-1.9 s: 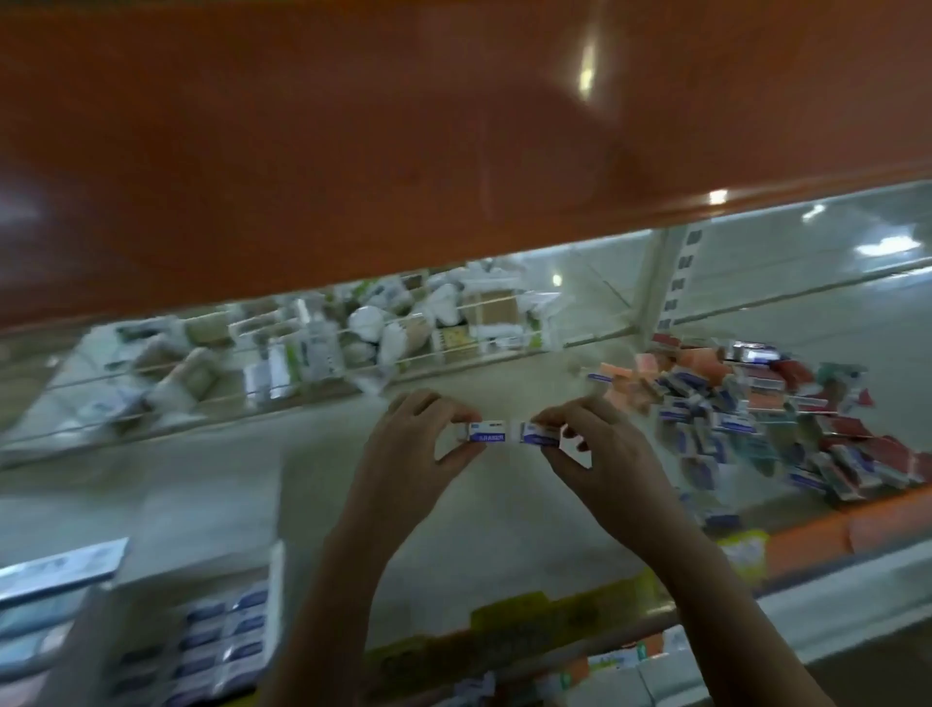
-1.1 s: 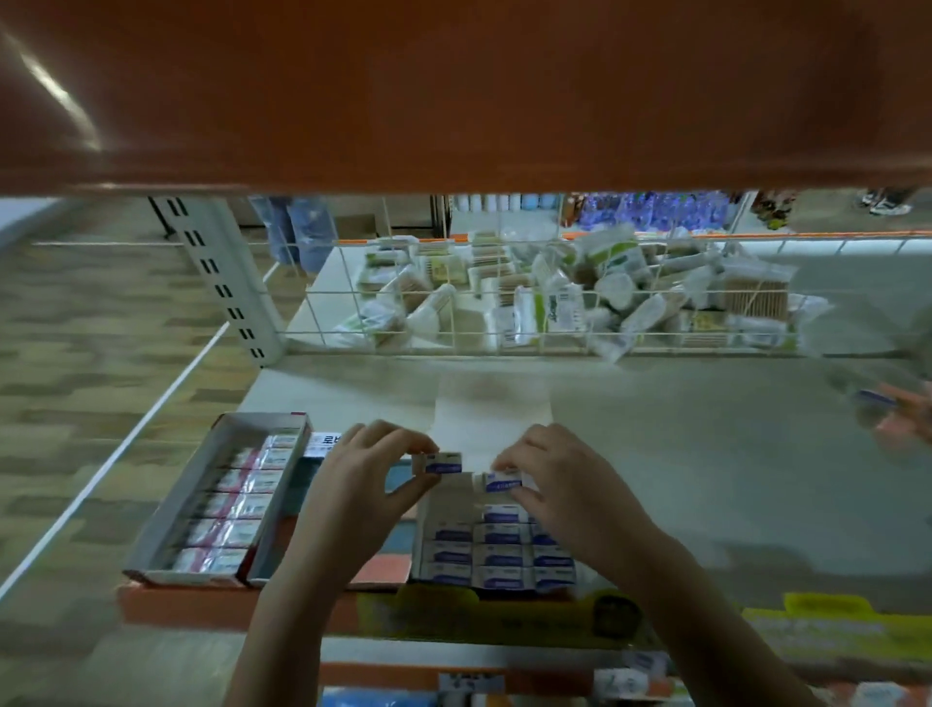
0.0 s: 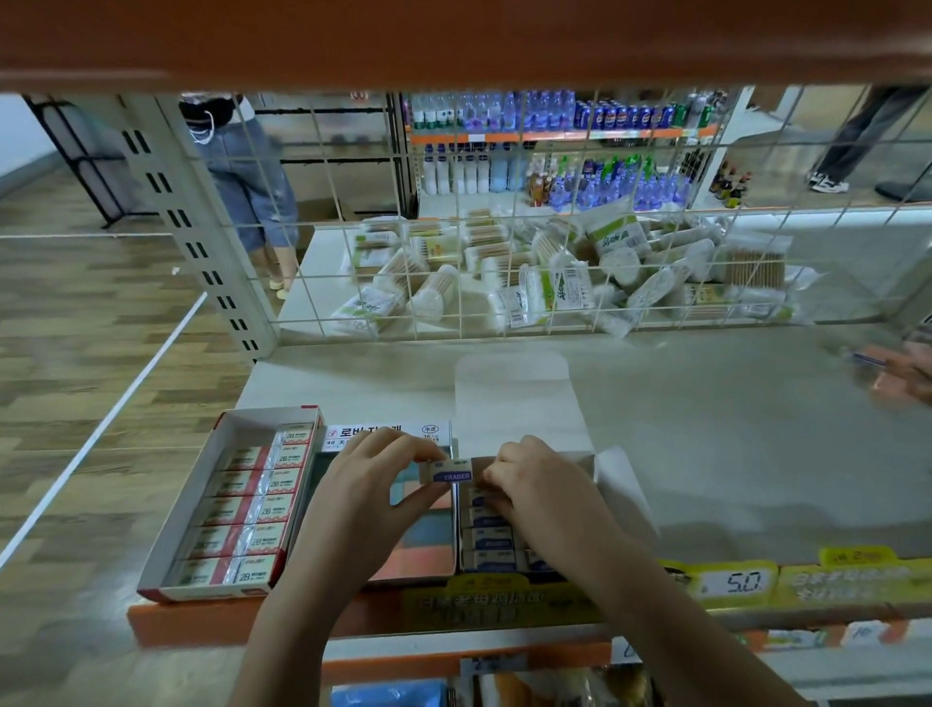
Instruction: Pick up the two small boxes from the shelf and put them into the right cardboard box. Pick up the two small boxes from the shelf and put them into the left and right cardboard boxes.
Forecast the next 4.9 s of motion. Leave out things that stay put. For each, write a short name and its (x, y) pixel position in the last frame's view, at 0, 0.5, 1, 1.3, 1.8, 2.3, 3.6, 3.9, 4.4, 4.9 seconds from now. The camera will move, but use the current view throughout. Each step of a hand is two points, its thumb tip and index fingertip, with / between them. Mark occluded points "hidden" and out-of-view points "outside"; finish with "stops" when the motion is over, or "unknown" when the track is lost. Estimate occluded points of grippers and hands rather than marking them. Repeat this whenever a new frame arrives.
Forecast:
white and blue eraser box: (450, 472) (491, 469) (562, 475) (573, 478) hidden hidden hidden hidden hidden hidden
white and blue eraser box: (529, 488) (567, 494) (567, 494) (567, 494) (567, 494) hidden hidden hidden hidden hidden
white and blue eraser box: hidden hidden hidden hidden hidden hidden outside outside outside (880, 426)
left hand: (446, 488)/(444, 463) (491, 465)/(494, 438) (569, 458)/(568, 433) (575, 460)/(574, 438) (561, 467)/(568, 459) (661, 423)/(652, 414) outside outside outside (859, 442)/(864, 412)
right hand: (473, 474)/(470, 469) (535, 450)/(527, 438) (610, 451)/(612, 441) (610, 447)/(611, 445) (610, 451)/(606, 439) (664, 437)/(654, 419) outside outside outside (918, 463)/(911, 409)

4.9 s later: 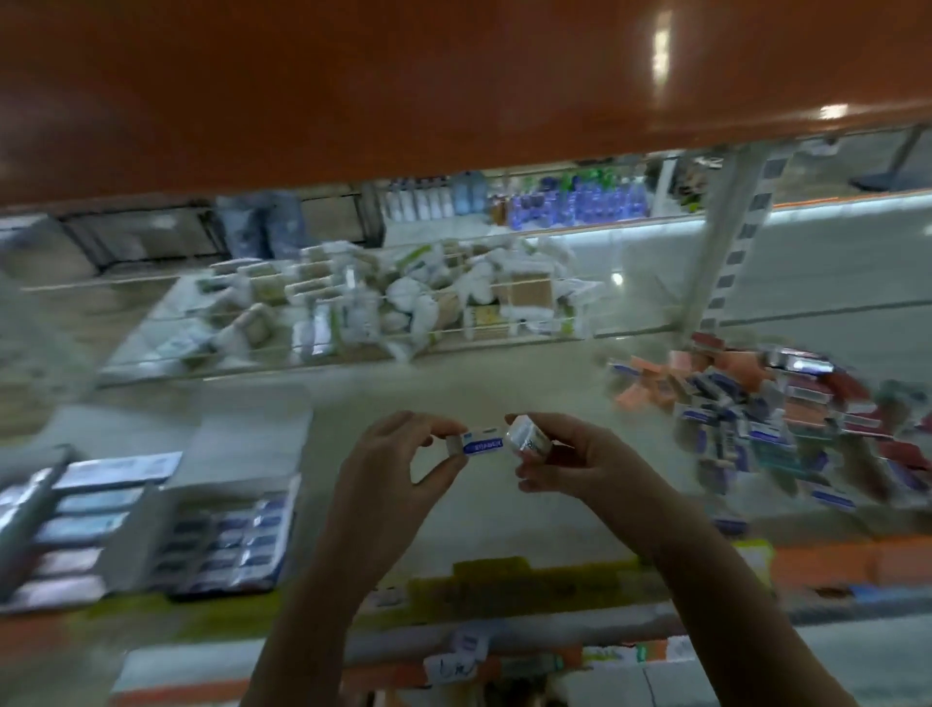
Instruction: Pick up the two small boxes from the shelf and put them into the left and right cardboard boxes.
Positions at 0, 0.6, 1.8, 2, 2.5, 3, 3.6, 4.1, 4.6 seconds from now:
white and blue eraser box: (482, 442) (187, 503) hidden hidden hidden hidden hidden hidden hidden
white and red eraser box: (529, 437) (249, 480) (267, 488) (245, 466) outside outside (1, 472) outside outside
left hand: (460, 458)/(467, 429) (179, 483)/(197, 469) (239, 502)/(246, 487) (207, 502)/(234, 473) outside outside outside outside outside
right hand: (520, 475)/(502, 424) (243, 492)/(229, 464) (260, 496)/(260, 463) (236, 478)/(236, 438) outside outside/(0, 452) outside/(12, 451) outside outside/(2, 448)

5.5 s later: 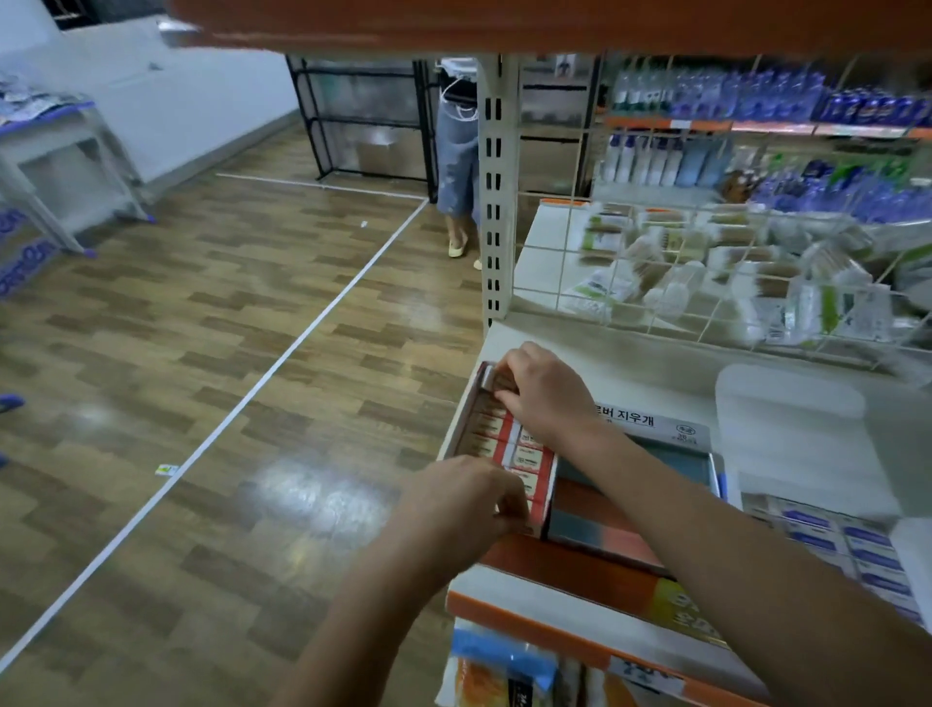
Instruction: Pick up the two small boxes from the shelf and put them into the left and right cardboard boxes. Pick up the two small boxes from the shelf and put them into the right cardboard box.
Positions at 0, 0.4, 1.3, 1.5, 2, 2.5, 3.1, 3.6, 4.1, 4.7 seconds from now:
left hand: (533, 506)/(534, 498) (533, 497)/(542, 490) (532, 502)/(543, 496) (545, 415)/(548, 402) outside outside outside outside outside outside
right hand: (495, 386)/(502, 366) (494, 383)/(502, 372) (500, 378)/(502, 372) (556, 371)/(552, 350) outside outside outside outside outside outside

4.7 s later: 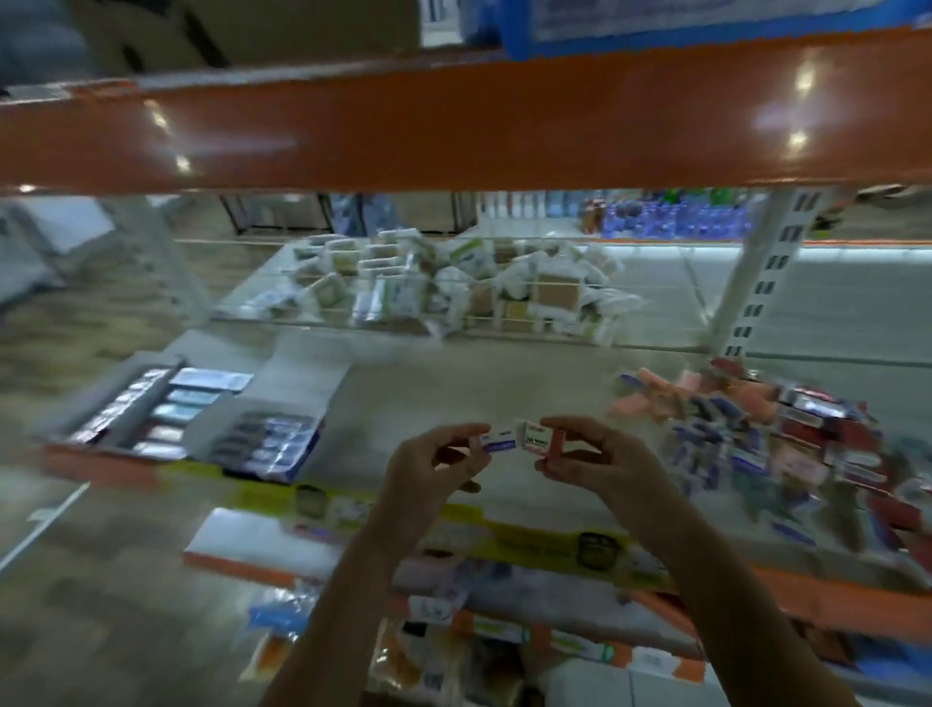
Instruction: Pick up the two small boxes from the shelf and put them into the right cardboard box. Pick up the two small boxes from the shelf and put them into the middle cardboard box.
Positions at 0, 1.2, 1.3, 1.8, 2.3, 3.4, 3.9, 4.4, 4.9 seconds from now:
white and blue eraser box: (498, 442) (243, 407) (244, 406) (252, 409) hidden hidden hidden hidden hidden
white and red eraser box: (540, 439) (264, 395) (266, 394) (277, 400) (275, 401) (85, 386) (72, 423) (90, 431) hidden
left hand: (485, 452)/(491, 429) (241, 393)/(254, 386) (242, 392)/(254, 385) (245, 393)/(254, 392) (247, 401)/(255, 400) (61, 460)/(71, 428) (40, 455)/(40, 436) (45, 450)/(34, 439) (141, 376)/(168, 364)
right hand: (541, 469)/(538, 428) (267, 407)/(270, 386) (267, 405)/(273, 384) (278, 413)/(282, 392) (282, 416)/(279, 392) (91, 396)/(88, 374) (66, 426)/(84, 410) (89, 425)/(107, 421) (151, 377)/(162, 361)

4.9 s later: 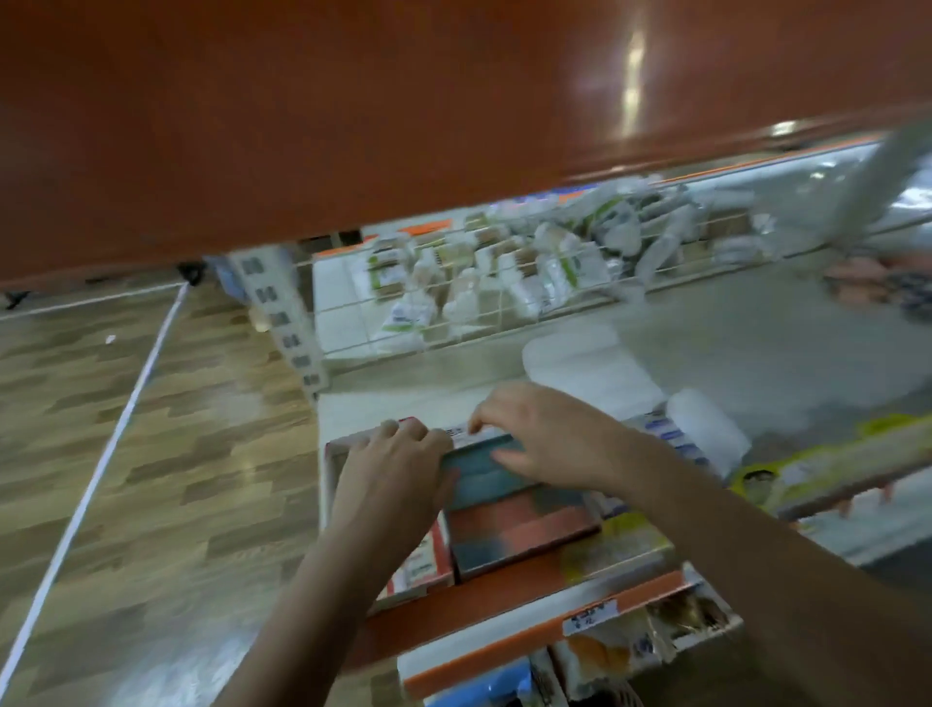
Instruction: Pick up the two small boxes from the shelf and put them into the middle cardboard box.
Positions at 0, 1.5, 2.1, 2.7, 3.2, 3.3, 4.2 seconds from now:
orange eraser: hidden (873, 291) (888, 299) (639, 361) (490, 424) (482, 437) (427, 507)
orange eraser with barcode: hidden outside (891, 297) (669, 347) (539, 401) (531, 413) (471, 518)
left hand: (463, 451)/(460, 425) (859, 296)/(845, 282) (844, 312)/(862, 300) (610, 386)/(617, 354) (475, 444)/(477, 405) (463, 460)/(470, 422) (414, 538)/(410, 492)
right hand: (483, 445)/(463, 423) outside (892, 311)/(888, 282) (675, 359)/(671, 333) (539, 410)/(540, 387) (531, 420)/(532, 407) (467, 521)/(464, 514)

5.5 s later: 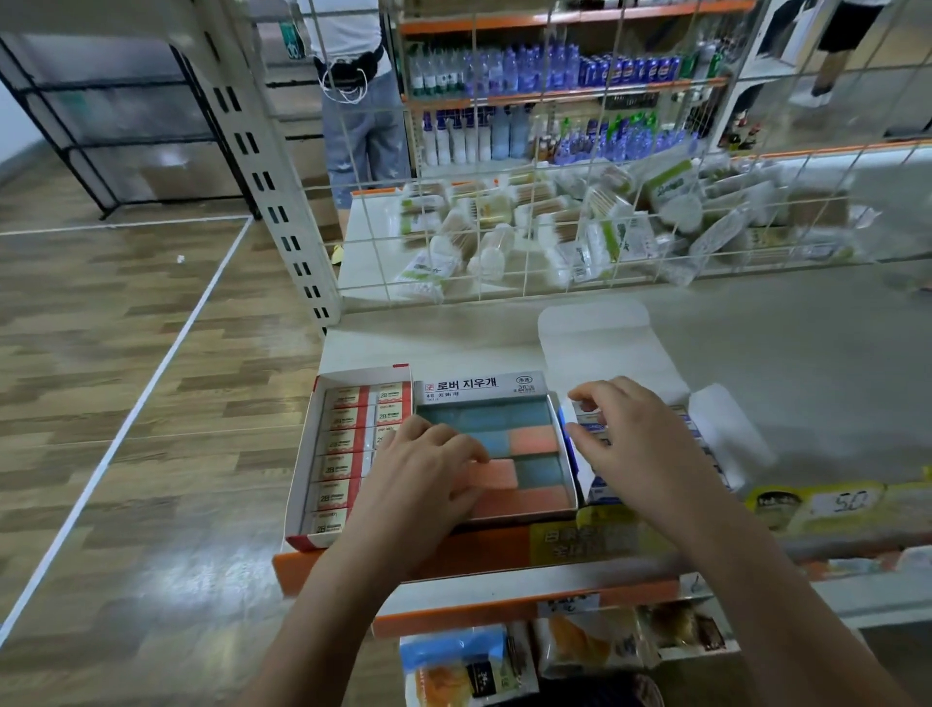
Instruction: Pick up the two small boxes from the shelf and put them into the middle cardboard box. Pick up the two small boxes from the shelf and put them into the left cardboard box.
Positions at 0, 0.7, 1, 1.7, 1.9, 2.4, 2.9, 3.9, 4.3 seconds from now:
orange eraser: hidden hidden hidden hidden outside outside outside (890, 345) (640, 378)
white and red eraser box: hidden hidden hidden hidden outside outside outside outside (702, 353)
left hand: (490, 472)/(498, 437) (556, 399)/(553, 377) (826, 358)/(813, 333) outside outside outside outside (854, 372)/(911, 322) (618, 404)/(649, 354)
right hand: (565, 415)/(563, 387) (585, 397)/(571, 358) (804, 360)/(799, 316) outside outside outside outside outside (695, 381)/(710, 332)

